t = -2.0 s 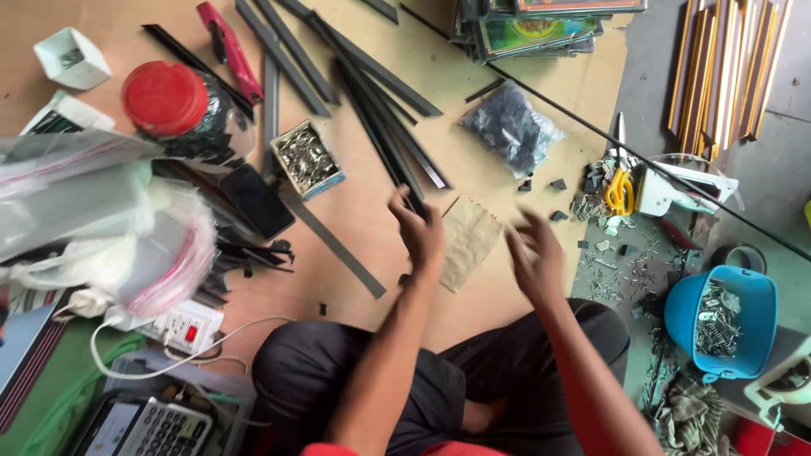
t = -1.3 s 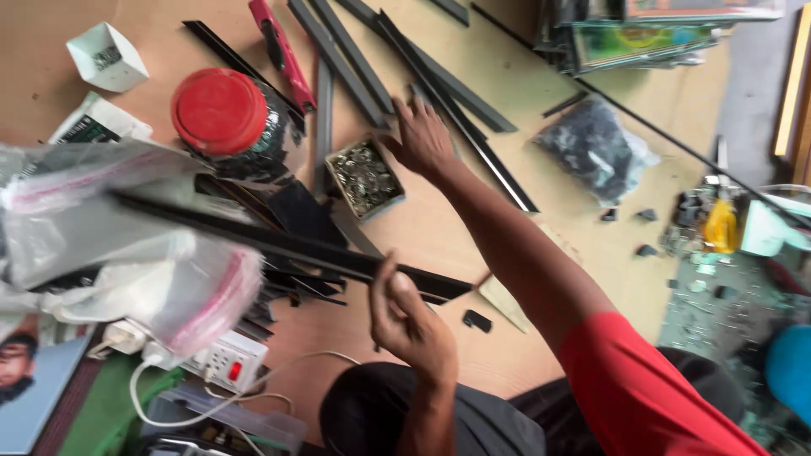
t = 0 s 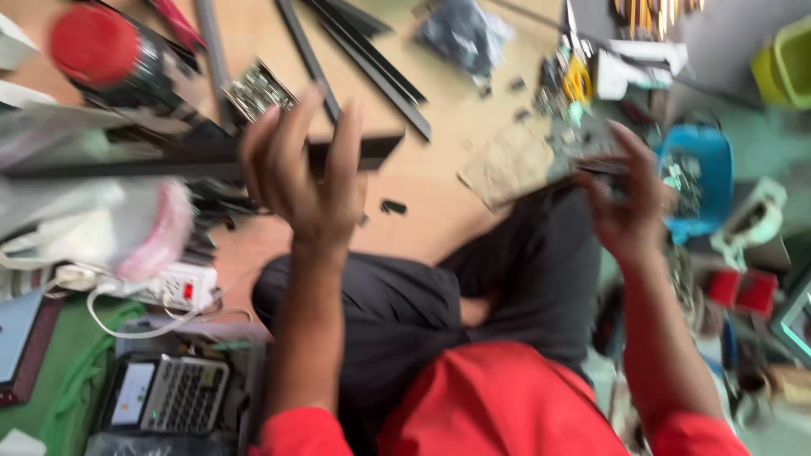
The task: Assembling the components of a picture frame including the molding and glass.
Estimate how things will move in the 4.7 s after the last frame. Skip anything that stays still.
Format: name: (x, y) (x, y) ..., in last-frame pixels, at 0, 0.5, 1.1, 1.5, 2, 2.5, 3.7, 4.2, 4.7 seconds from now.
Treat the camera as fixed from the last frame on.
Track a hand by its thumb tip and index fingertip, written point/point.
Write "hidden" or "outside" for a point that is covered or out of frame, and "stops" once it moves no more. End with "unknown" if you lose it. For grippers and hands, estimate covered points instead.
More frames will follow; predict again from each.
long black frame molding: (177, 158) (301, 140) (296, 142) (310, 150) (314, 141) (316, 133) (304, 131) (366, 131) (358, 90)
short black frame molding: (551, 187) (506, 196) (500, 190) (508, 190) (509, 190) (514, 192) (508, 193) (523, 193) (523, 147)
left hand: (355, 130)/(349, 104) (506, 163)/(522, 128) (510, 169)/(512, 142) (516, 169)/(517, 142) (517, 174)/(519, 147) (524, 193)/(503, 140) (531, 173)/(478, 159) (541, 165)/(477, 163) (542, 122)/(478, 124)
right hand: (580, 171)/(596, 143) (501, 180)/(507, 165) (512, 164)/(506, 170) (542, 140)/(521, 174) (534, 142)/(515, 171) (535, 144)/(515, 152) (515, 178)/(522, 154) (659, 137)/(661, 121) (673, 181)/(668, 178)

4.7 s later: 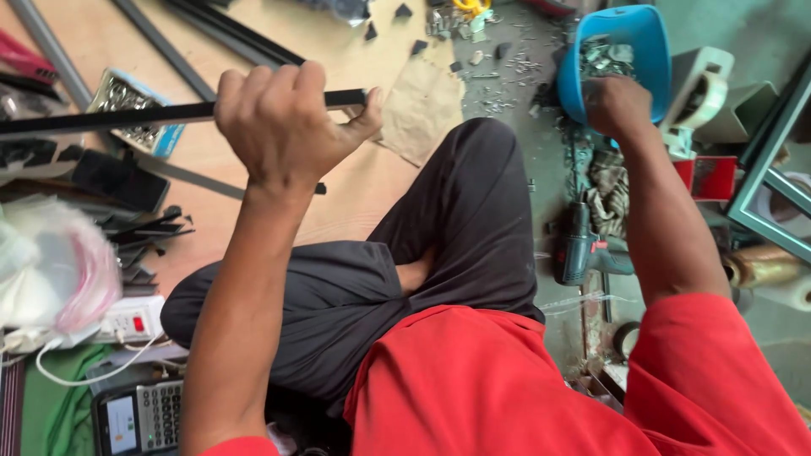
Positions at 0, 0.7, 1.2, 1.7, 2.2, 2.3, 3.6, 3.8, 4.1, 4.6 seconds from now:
long black frame molding: (139, 117) (88, 134) (77, 162) (67, 166) (105, 167) (109, 168) (132, 153) (134, 150) (130, 147) (126, 153)
short black frame molding: (362, 120) (331, 123) (302, 136) hidden hidden hidden hidden hidden hidden hidden
brown paper piece: (421, 108) (421, 108) (421, 108) (345, 153) (351, 184) stops
left hand: (368, 90)/(305, 110) (332, 100)/(266, 118) (291, 113)/(219, 145) (314, 118)/(249, 138) (338, 128)/(284, 147) (339, 127)/(284, 147) (363, 143)/(293, 140) (367, 146)/(295, 135) (368, 146)/(294, 141) (367, 132)/(294, 143)
right hand: (588, 97)/(584, 94) (563, 54)/(572, 59) (449, 109)/(445, 104) (371, 176)/(370, 173) (361, 110)/(359, 106) (344, 116)/(343, 113) (333, 156)/(294, 91) (337, 157)/(299, 91) (326, 166)/(298, 100) (341, 155)/(337, 131)

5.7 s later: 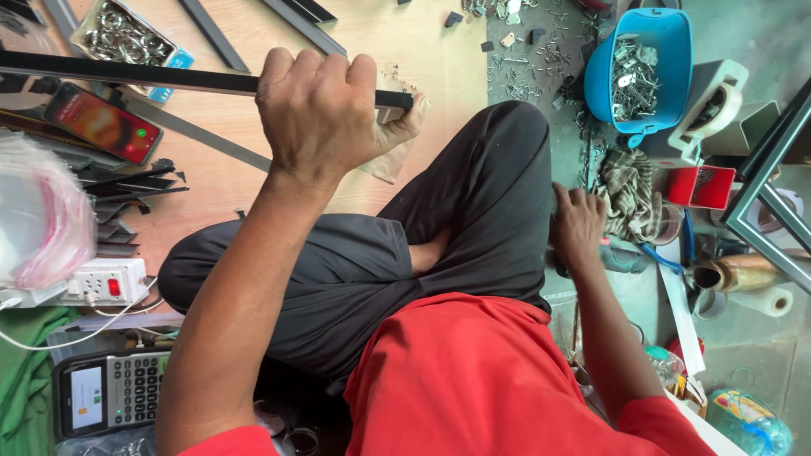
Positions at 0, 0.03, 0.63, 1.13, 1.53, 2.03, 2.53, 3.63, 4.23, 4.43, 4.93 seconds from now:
long black frame molding: (177, 77) (180, 78) (206, 58) (197, 60) (190, 59) (171, 64) (173, 69) (170, 54) (156, 60) (168, 64) (259, 57)
short black frame molding: hidden hidden hidden hidden hidden hidden hidden hidden (409, 101) (408, 71) outside
hammer with wooden handle: hidden hidden (572, 222) (592, 109) (611, 118) (586, 101) (598, 102) (558, 93) (496, 90) (594, 74) hidden
left hand: (421, 92)/(349, 103) (421, 93)/(349, 104) (446, 94)/(373, 94) (453, 112)/(376, 101) (443, 111)/(375, 109) (446, 114)/(372, 115) (449, 108)/(373, 108) (452, 108)/(375, 104) (450, 77)/(377, 71) (400, 17)/outside outside
right hand: (553, 205)/(560, 183) (553, 206)/(558, 184) (566, 192)/(578, 180) (581, 159)/(557, 147) (593, 149)/(599, 123) (589, 139)/(589, 93) (590, 160)/(577, 142) (548, 151)/(536, 110) (549, 130)/(543, 86) (597, 139)/(604, 109) (558, 194)/(574, 171)

